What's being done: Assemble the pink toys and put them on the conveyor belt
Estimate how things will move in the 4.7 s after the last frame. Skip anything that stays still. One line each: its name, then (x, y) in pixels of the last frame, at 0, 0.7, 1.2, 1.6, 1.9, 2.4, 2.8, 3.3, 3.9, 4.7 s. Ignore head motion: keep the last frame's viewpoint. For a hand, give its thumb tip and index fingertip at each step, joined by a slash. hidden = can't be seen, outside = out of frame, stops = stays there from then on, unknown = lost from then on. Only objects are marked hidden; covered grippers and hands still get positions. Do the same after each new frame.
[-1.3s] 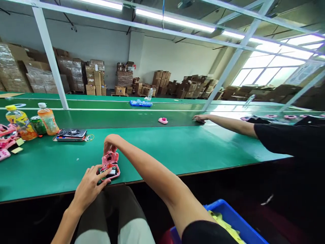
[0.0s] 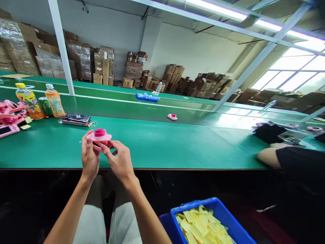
pink toy camera: (100, 139) (114, 141) (116, 141) (135, 124) (148, 111) (152, 113) stops
pink toy camera: hidden hidden hidden hidden hidden (70, 136) (77, 134) (127, 145) (126, 151) (132, 150)
left hand: (89, 136)/(94, 131) (109, 138)/(107, 136) (110, 140)/(111, 139) (99, 150)/(99, 139) unknown
right hand: (101, 144)/(101, 141) (120, 145)/(115, 148) (118, 147)/(120, 147) (136, 130)/(138, 131) (147, 115)/(149, 115) (145, 116)/(150, 112) (146, 138)/(142, 136) (135, 145)/(132, 143) (130, 141)/(126, 137) (134, 143)/(130, 138)

